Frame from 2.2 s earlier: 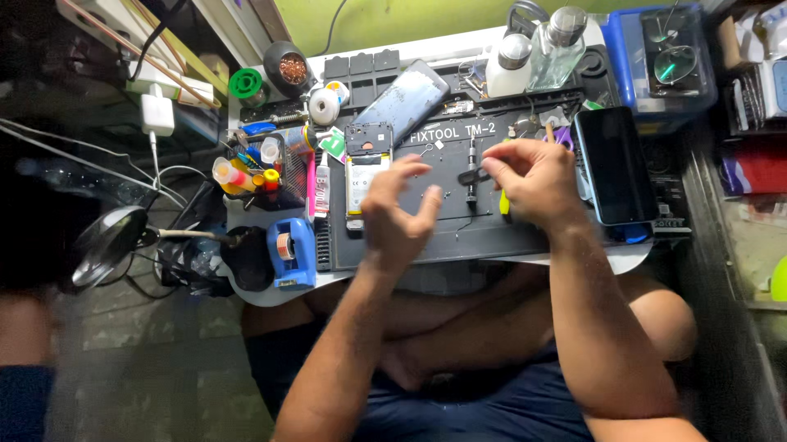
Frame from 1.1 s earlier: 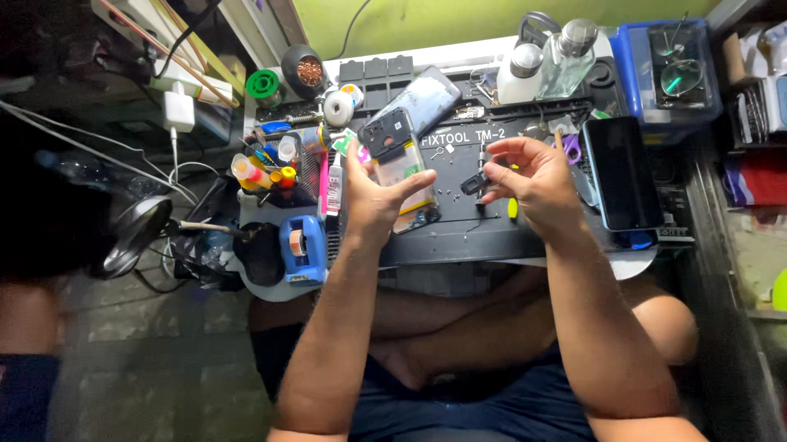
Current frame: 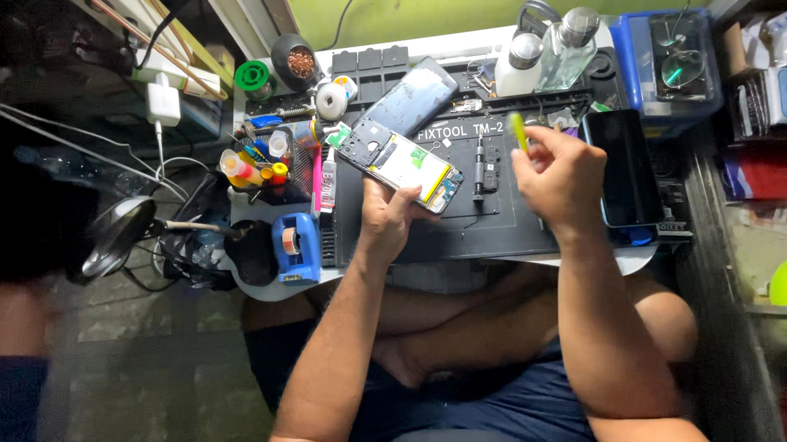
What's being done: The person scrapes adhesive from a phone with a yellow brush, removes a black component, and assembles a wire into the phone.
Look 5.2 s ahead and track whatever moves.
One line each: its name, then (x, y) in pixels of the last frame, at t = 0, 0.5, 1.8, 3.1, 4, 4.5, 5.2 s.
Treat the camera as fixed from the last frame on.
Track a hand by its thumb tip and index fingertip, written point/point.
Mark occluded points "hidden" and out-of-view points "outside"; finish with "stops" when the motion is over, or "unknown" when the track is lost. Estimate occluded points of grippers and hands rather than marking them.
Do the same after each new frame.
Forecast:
yellow brush: (520, 134) (459, 199) (453, 205) (459, 196) (483, 186) (469, 198) (475, 185)
right hand: (518, 153)/(530, 133) (454, 188)/(446, 179) (445, 208)/(441, 198) (454, 185)/(452, 180) (469, 185)/(463, 179) (453, 202)/(449, 193) (463, 189)/(462, 182)

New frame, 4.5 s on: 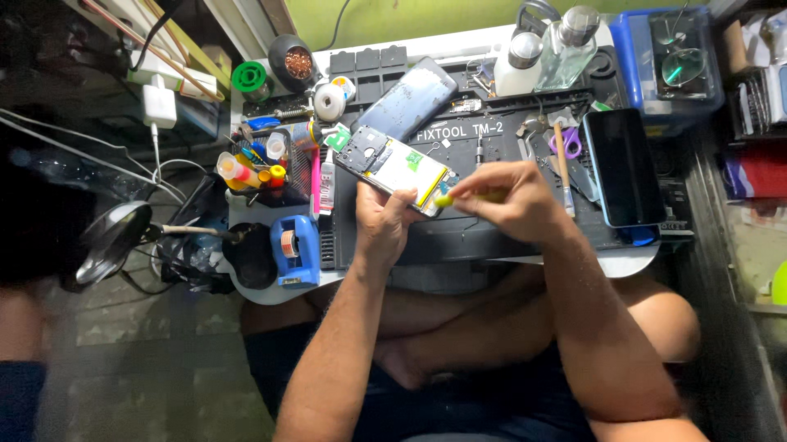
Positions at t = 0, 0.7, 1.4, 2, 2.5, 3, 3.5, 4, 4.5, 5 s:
yellow brush: (467, 198) (473, 185) (471, 190) (472, 188) (465, 199) (466, 200) (471, 184) (541, 136) (520, 155) (507, 148)
right hand: (451, 201)/(447, 193) (461, 188)/(460, 181) (461, 189)/(460, 182) (459, 199)/(458, 191) (457, 206)/(458, 201) (465, 202)/(460, 196) (464, 179)/(464, 175) (541, 144)/(539, 131) (519, 162)/(521, 158) (491, 182)/(498, 147)

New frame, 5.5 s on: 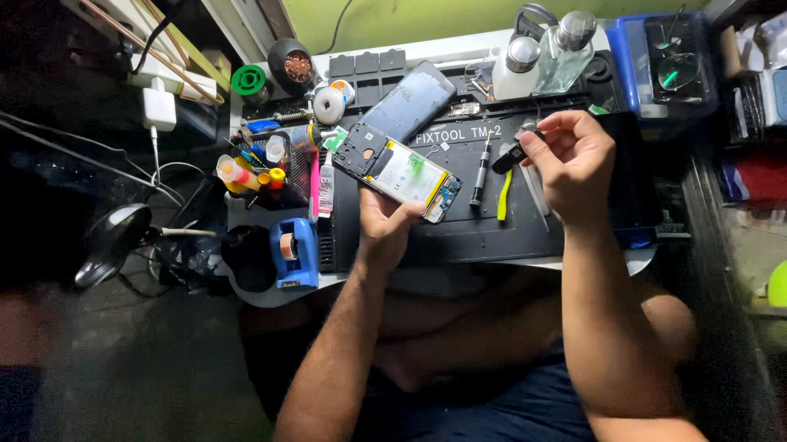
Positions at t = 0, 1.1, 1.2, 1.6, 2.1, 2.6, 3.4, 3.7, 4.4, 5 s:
small black speaker module: (507, 160) (446, 203) (445, 203) (444, 203) (445, 199) (441, 198) (445, 196) (445, 198) stops
left hand: (424, 198)/(390, 168) (424, 220)/(394, 166) (426, 219)/(395, 164) (423, 217)/(394, 165) (454, 214)/(405, 167) (438, 203)/(392, 170) (442, 212)/(392, 165) (441, 218)/(393, 168) (442, 220)/(395, 166) (419, 208)/(395, 161)
right hand: (518, 133)/(535, 129) (455, 180)/(457, 170) (452, 181)/(455, 170) (449, 182)/(452, 171) (450, 177)/(452, 165) (445, 176)/(445, 171) (457, 171)/(446, 175) (457, 174)/(449, 180) (454, 174)/(448, 183) (456, 175)/(454, 185)

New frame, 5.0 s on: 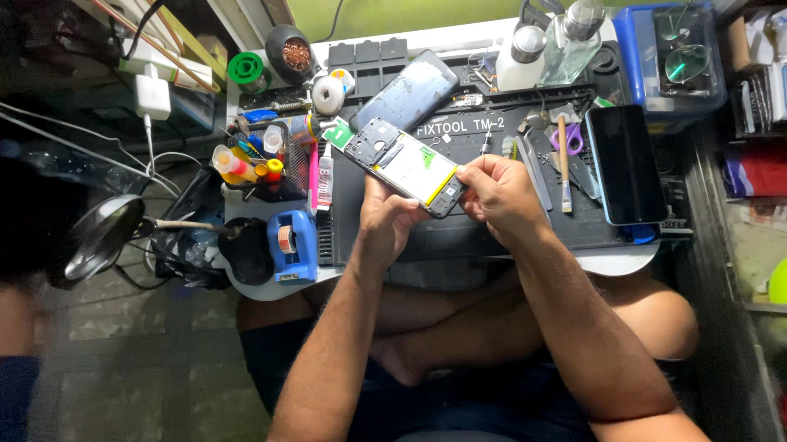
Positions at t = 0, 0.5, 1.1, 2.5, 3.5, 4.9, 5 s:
opened phone with exposed battery: (405, 167) (405, 150) (438, 188) (397, 163) (403, 181) (419, 190) (421, 190)
small black speaker module: (448, 196) (463, 168) (488, 182) (442, 196) (452, 195) (457, 214) (458, 214)
black motherboard cover: (371, 142) (362, 135) hidden (362, 136) (375, 173) (403, 186) (405, 187)
left hand: (421, 201)/(396, 154) (413, 193)/(377, 138) (451, 216)/(482, 158) (418, 157)/(424, 158) (430, 190)/(402, 142) (445, 199)/(441, 164) (448, 198)/(445, 167)
right hand: (459, 169)/(456, 179) (455, 177)/(457, 138) (487, 183)/(480, 140) (444, 183)/(454, 154) (445, 207)/(448, 165) (455, 189)/(457, 179) (454, 188)/(457, 180)

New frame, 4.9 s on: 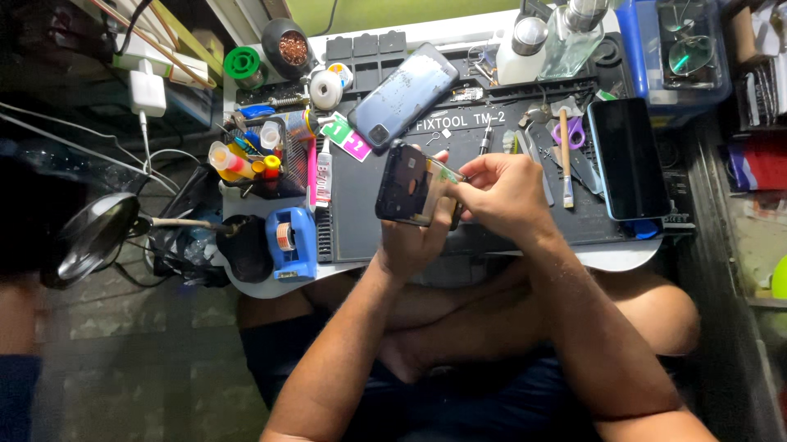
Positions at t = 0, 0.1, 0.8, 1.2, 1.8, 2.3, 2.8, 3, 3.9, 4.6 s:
opened phone with exposed battery: (418, 188) (420, 188) (387, 178) (425, 202) (440, 223) (439, 222) (441, 224) (439, 220) (407, 187) (412, 189)
black motherboard cover: (402, 183) (404, 184) (355, 145) (421, 158) (450, 179) (451, 181) (452, 187) (459, 177) (528, 142) (528, 142)
left hand: (445, 196)/(440, 161) (448, 196)/(445, 164) (388, 180)/(371, 141) (422, 183)/(430, 185) (446, 198)/(454, 173) (444, 219)/(447, 156) (446, 222)/(455, 168) (444, 215)/(456, 173) (400, 181)/(390, 142) (404, 177)/(396, 140)
right hand: (455, 186)/(457, 176) (454, 185)/(457, 177) (457, 190)/(451, 173) (456, 173)/(457, 140) (466, 204)/(453, 176) (459, 204)/(452, 183) (461, 200)/(448, 185) (465, 189)/(458, 178) (497, 175)/(491, 169) (499, 194)/(483, 185)

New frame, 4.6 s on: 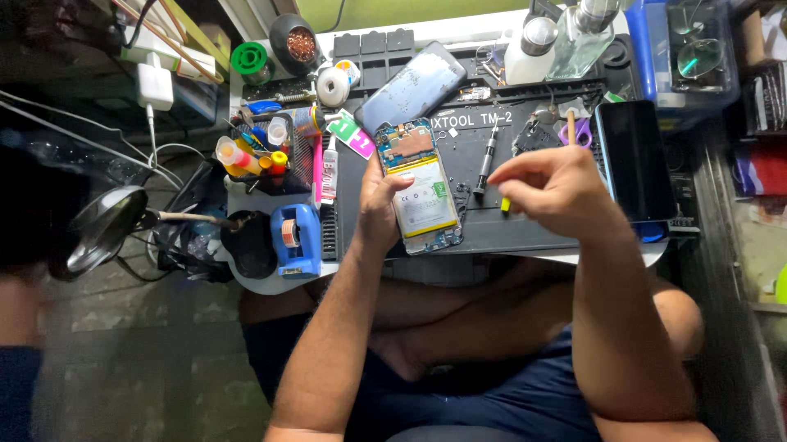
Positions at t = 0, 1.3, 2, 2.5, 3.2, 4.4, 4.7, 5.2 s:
thin black antenna wire: (492, 236) (453, 194) (448, 199) (448, 220) (453, 212) (464, 210) (473, 196) (457, 190)
left hand: (411, 176)/(403, 138) (426, 181)/(377, 121) (428, 172)/(399, 127) (439, 179)/(403, 129) (441, 181)/(403, 130) (441, 174)/(393, 115) (425, 168)/(406, 134) (424, 165)/(443, 168)
right hand: (506, 194)/(490, 185) (462, 215)/(445, 160) (460, 226)/(436, 169) (458, 245)/(452, 233) (454, 239)/(465, 205) (471, 228)/(469, 204) (478, 192)/(474, 190) (475, 207)/(468, 201)

